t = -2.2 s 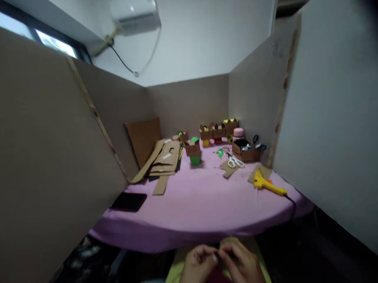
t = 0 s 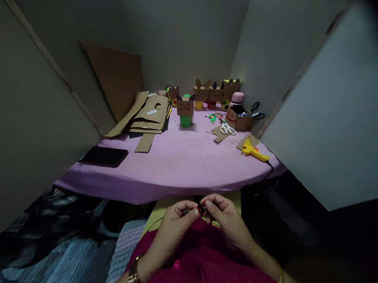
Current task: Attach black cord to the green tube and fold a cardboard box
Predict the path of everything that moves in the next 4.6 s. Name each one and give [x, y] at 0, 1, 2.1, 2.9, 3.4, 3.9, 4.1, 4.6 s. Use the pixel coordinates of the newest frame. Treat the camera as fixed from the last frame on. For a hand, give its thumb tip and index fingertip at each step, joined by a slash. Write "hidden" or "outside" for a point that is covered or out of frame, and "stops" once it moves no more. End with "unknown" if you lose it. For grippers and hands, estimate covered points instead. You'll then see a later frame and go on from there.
left hand: [202, 210]/[201, 211] [195, 214]/[199, 212] [194, 219]/[200, 218] [196, 217]/[201, 213] [197, 210]/[197, 210] [196, 209]/[192, 215] [196, 208]/[190, 215] [197, 207]/[194, 211]
right hand: [205, 203]/[201, 205] [207, 215]/[203, 218] [205, 211]/[205, 216] [206, 217]/[210, 223] [204, 215]/[208, 221] [203, 214]/[206, 220] [202, 213]/[205, 220] [200, 215]/[202, 221]

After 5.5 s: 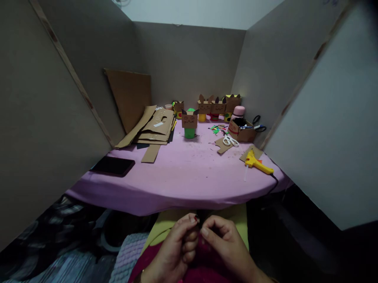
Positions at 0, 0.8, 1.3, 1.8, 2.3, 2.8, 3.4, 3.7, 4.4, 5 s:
black cord: [199, 223] [203, 217] [210, 223] [208, 227] [208, 223] [212, 224] [209, 223] [209, 223] [205, 222] [203, 217]
left hand: [197, 219]/[190, 225] [202, 217]/[196, 223] [206, 221]/[199, 226] [204, 217]/[200, 225] [208, 221]/[208, 227] [209, 223]/[204, 232] [209, 222]/[203, 226] [209, 223]/[204, 228] [209, 228]/[205, 231] [203, 223]/[202, 223]
right hand: [201, 230]/[204, 240] [216, 218]/[219, 226] [220, 214]/[224, 222] [216, 222]/[211, 226] [219, 217]/[220, 221] [221, 212]/[224, 220] [212, 226]/[212, 233] [217, 221]/[217, 229] [218, 217]/[219, 220] [216, 215]/[218, 220]

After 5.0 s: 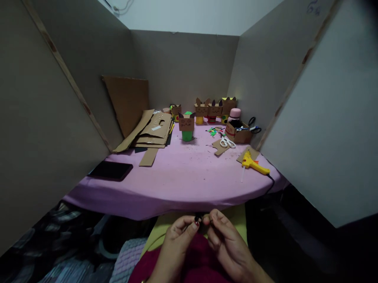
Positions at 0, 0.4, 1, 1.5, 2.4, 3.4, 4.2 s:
black cord: [200, 218] [199, 219] [203, 222] [206, 229] [208, 219] [198, 213] [194, 212]
left hand: [200, 224]/[199, 224] [196, 220]/[194, 224] [202, 224]/[201, 230] [202, 237]/[197, 249] [208, 222]/[213, 237] [185, 220]/[192, 214] [179, 214]/[184, 214]
right hand: [212, 216]/[215, 221] [212, 219]/[215, 225] [217, 216]/[214, 216] [215, 212]/[218, 224] [218, 209]/[213, 215] [214, 215]/[219, 230] [211, 217]/[218, 232]

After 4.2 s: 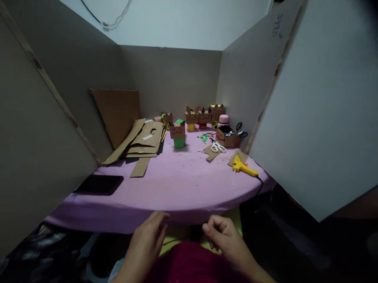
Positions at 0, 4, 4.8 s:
black cord: [186, 223] [199, 232] [198, 233]
left hand: [171, 227]/[177, 226] [202, 237]/[196, 248] [195, 241]/[193, 248]
right hand: [202, 226]/[211, 241] [196, 229]/[203, 236] [209, 212]/[210, 218]

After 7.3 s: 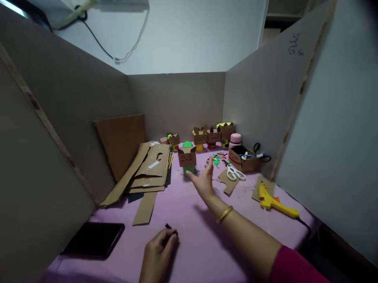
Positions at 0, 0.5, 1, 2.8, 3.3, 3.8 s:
black cord: [169, 228] [167, 227] [164, 227] hidden hidden [185, 233]
green tube animal with cardboard box head: [188, 159] [186, 155] [187, 157] [183, 193] [192, 196] [193, 195]
right hand: [188, 171]/[210, 157] [175, 158]/[198, 151] [195, 158]/[218, 143] [198, 161]/[187, 151] [202, 159]/[193, 151] [213, 175]/[211, 174]

